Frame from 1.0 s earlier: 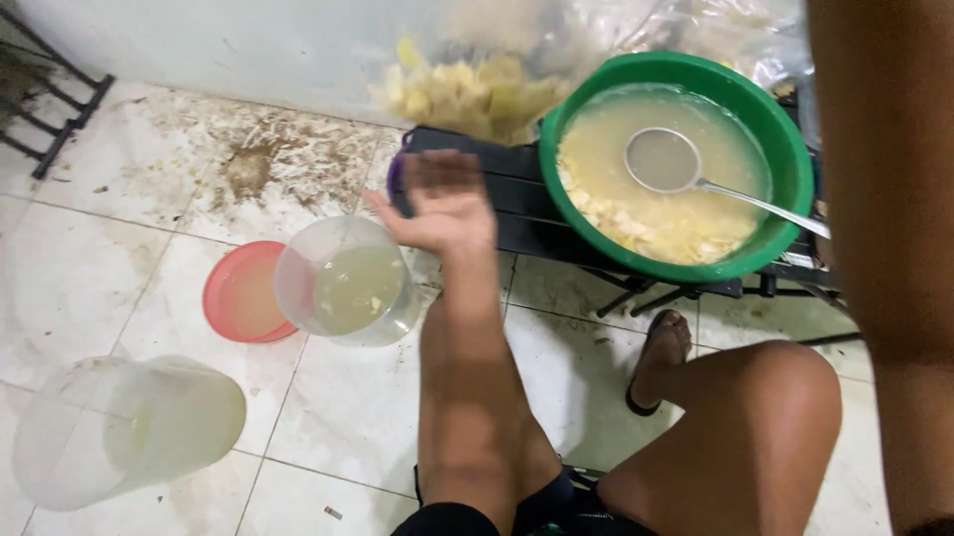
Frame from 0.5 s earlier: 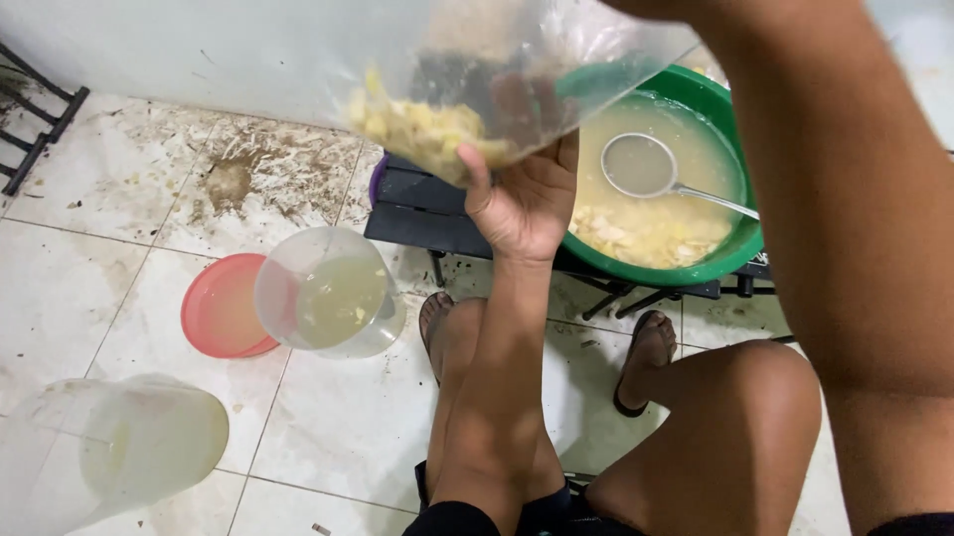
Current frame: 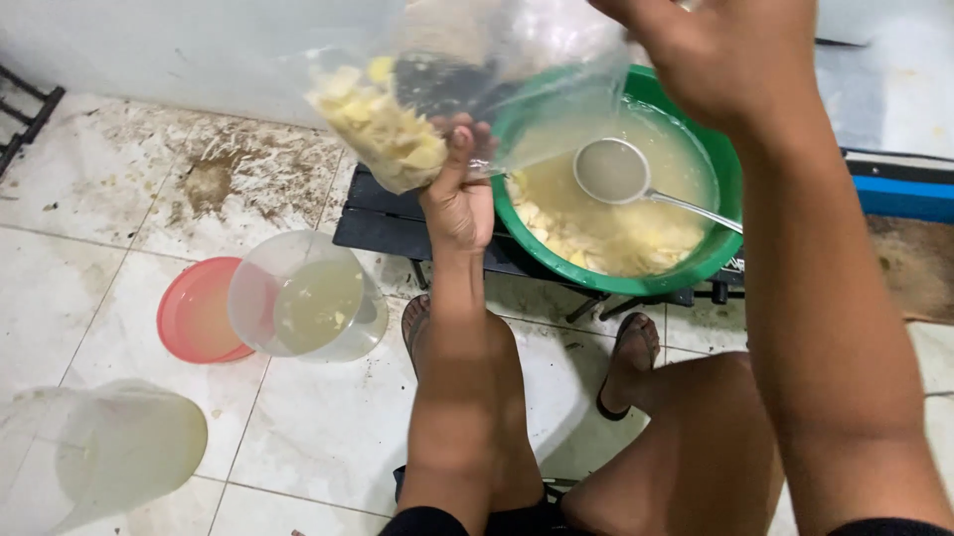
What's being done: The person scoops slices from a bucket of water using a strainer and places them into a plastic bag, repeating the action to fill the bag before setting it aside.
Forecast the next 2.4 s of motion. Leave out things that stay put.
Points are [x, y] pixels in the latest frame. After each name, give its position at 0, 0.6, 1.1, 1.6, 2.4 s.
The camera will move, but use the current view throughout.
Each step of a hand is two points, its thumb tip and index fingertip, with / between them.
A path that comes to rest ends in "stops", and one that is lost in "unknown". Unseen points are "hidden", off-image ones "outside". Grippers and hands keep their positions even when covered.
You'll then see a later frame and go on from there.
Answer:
clear plastic bag of yellow slices: [455, 97] [528, 109] [543, 115] stops
left hand: [463, 141]/[439, 117] [527, 147]/[510, 124] [531, 148]/[512, 124] [530, 150]/[506, 123] [532, 152]/[511, 131]

